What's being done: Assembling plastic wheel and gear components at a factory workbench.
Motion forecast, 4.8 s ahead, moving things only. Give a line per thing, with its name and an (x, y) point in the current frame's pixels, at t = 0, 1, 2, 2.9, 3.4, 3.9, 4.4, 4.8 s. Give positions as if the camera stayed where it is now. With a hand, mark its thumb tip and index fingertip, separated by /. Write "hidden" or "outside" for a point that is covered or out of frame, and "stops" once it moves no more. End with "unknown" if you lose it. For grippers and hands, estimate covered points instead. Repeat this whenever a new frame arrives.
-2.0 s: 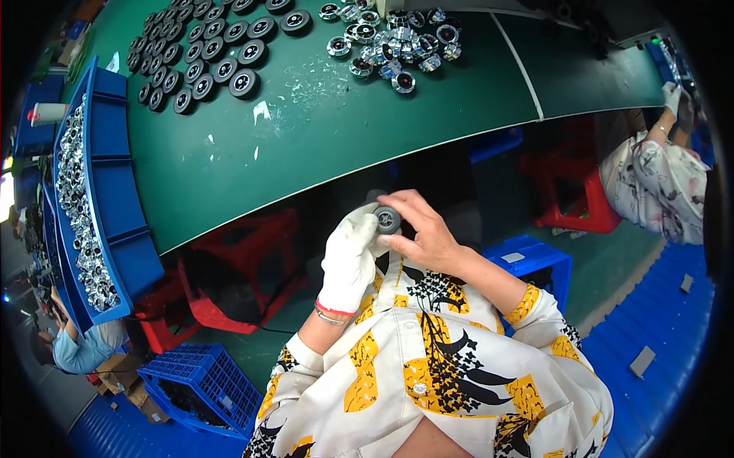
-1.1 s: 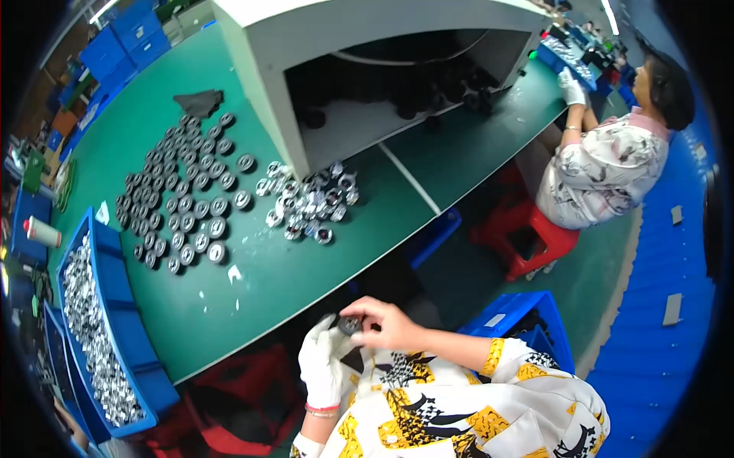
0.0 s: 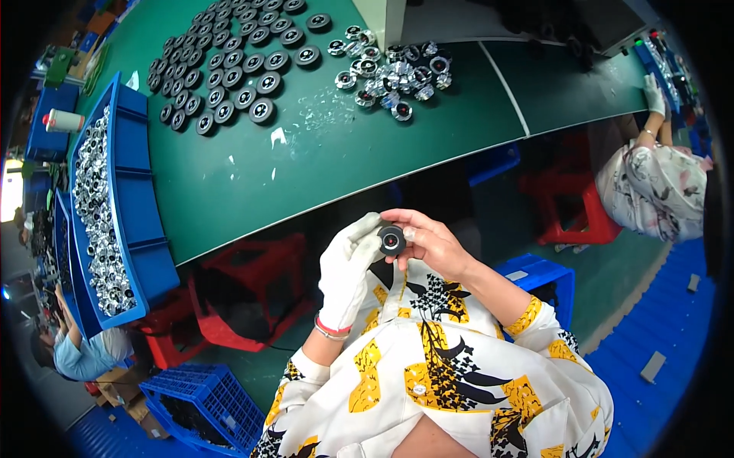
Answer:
black toy wheel with chrome hub: (390, 240) (383, 237) (375, 242) (381, 244) (377, 236) (373, 232) (374, 236) (365, 239)
left hand: (375, 238)/(372, 216) (368, 239)/(361, 217) (383, 248)/(366, 219) (376, 245)/(375, 225) (362, 236)/(370, 221) (357, 238)/(361, 219) (361, 240)/(367, 216) (354, 240)/(351, 216)
right hand: (407, 231)/(383, 218) (390, 229)/(381, 222) (393, 232)/(385, 234) (389, 260)/(377, 230) (385, 243)/(372, 222) (388, 245)/(380, 227) (385, 256)/(381, 222) (377, 253)/(369, 220)

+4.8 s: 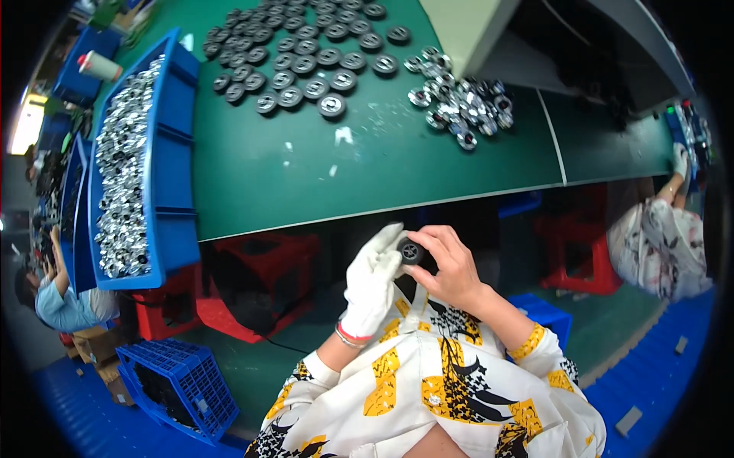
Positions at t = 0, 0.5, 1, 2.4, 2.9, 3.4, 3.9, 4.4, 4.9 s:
black toy wheel with chrome hub: (409, 251) (302, 131) hidden (286, 109) stops
black rubber tire: hidden hidden hidden (509, 184) (432, 232) (420, 225) (409, 228) (425, 227) (424, 234)
chrome wheel hub: (467, 141) (467, 141) (467, 141) (467, 141) (467, 141) (467, 141) (465, 150) (476, 155) (443, 232)
left hand: (392, 250)/(390, 226) (333, 263)/(331, 238) (320, 149)/(307, 98) (366, 202)/(361, 174) (434, 261)/(427, 205) (427, 242)/(419, 196) (413, 239)/(407, 200) (426, 238)/(428, 198) (423, 244)/(426, 208)
right hand: (411, 266)/(414, 233) (315, 148)/(312, 125) (470, 180)/(480, 158) (533, 183)/(510, 184) (452, 231)/(436, 234) (474, 166)/(484, 153) (458, 159)/(464, 148) (480, 162)/(483, 152) (449, 245)/(453, 221)

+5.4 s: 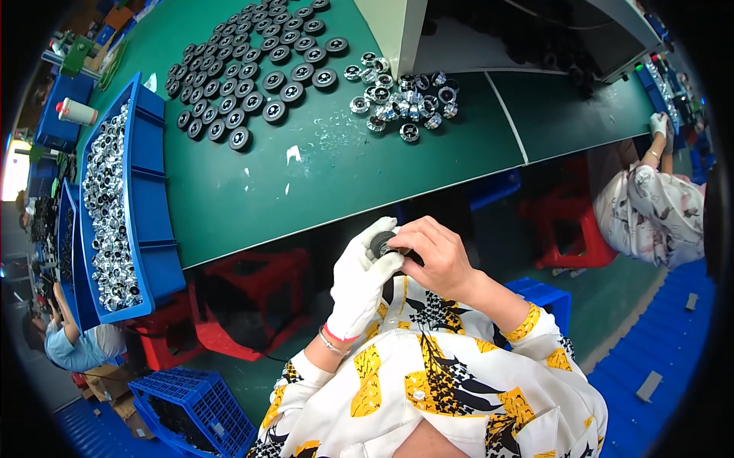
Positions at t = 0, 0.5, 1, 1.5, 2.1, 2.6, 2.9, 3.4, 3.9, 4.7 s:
chrome wheel hub: (390, 247) (392, 254) (398, 260) (394, 257) (394, 250) (392, 249) hidden hidden hidden (393, 251)
left hand: (397, 257)/(388, 221) (400, 259)/(385, 222) (400, 264)/(386, 231) (398, 262)/(387, 232) (394, 256)/(386, 232) (388, 254)/(379, 229) (387, 254)/(379, 234) (389, 253)/(382, 233) (391, 254)/(386, 231) (393, 255)/(392, 239)

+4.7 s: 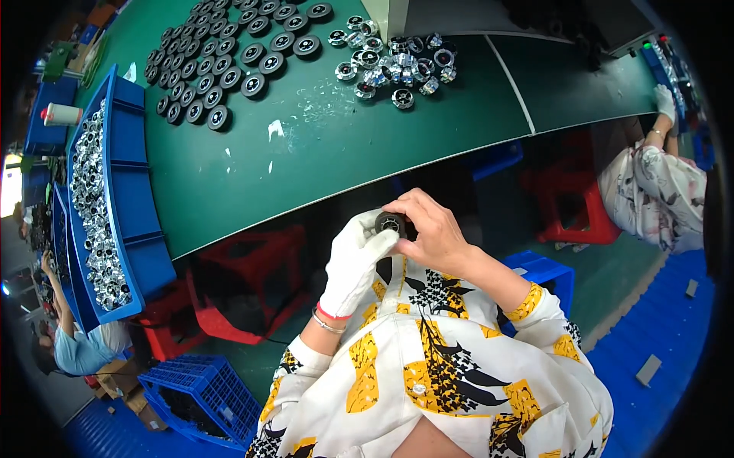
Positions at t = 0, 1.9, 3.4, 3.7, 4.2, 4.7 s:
left hand: (390, 232)/(389, 215) (396, 241)/(391, 212) (403, 241)/(391, 205) (389, 236)/(382, 206) (390, 237)/(379, 206) (384, 233)/(377, 205)
right hand: (393, 240)/(389, 207) (395, 249)/(388, 214) (391, 248)/(394, 223) (391, 245)/(398, 211) (393, 246)/(397, 212) (389, 248)/(391, 214)

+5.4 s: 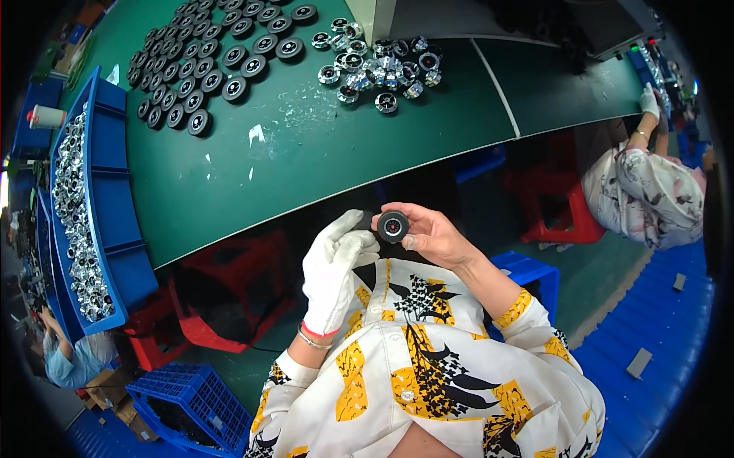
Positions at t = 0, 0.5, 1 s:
black rubber tire: (392, 226) (374, 239) (366, 228)
chrome wheel hub: (392, 227) (375, 240) (366, 228)
left hand: (355, 234)/(353, 215) (371, 241)/(363, 217) (358, 238)/(361, 218)
right hand: (404, 243)/(383, 206) (388, 251)/(372, 226) (386, 247)/(376, 225)

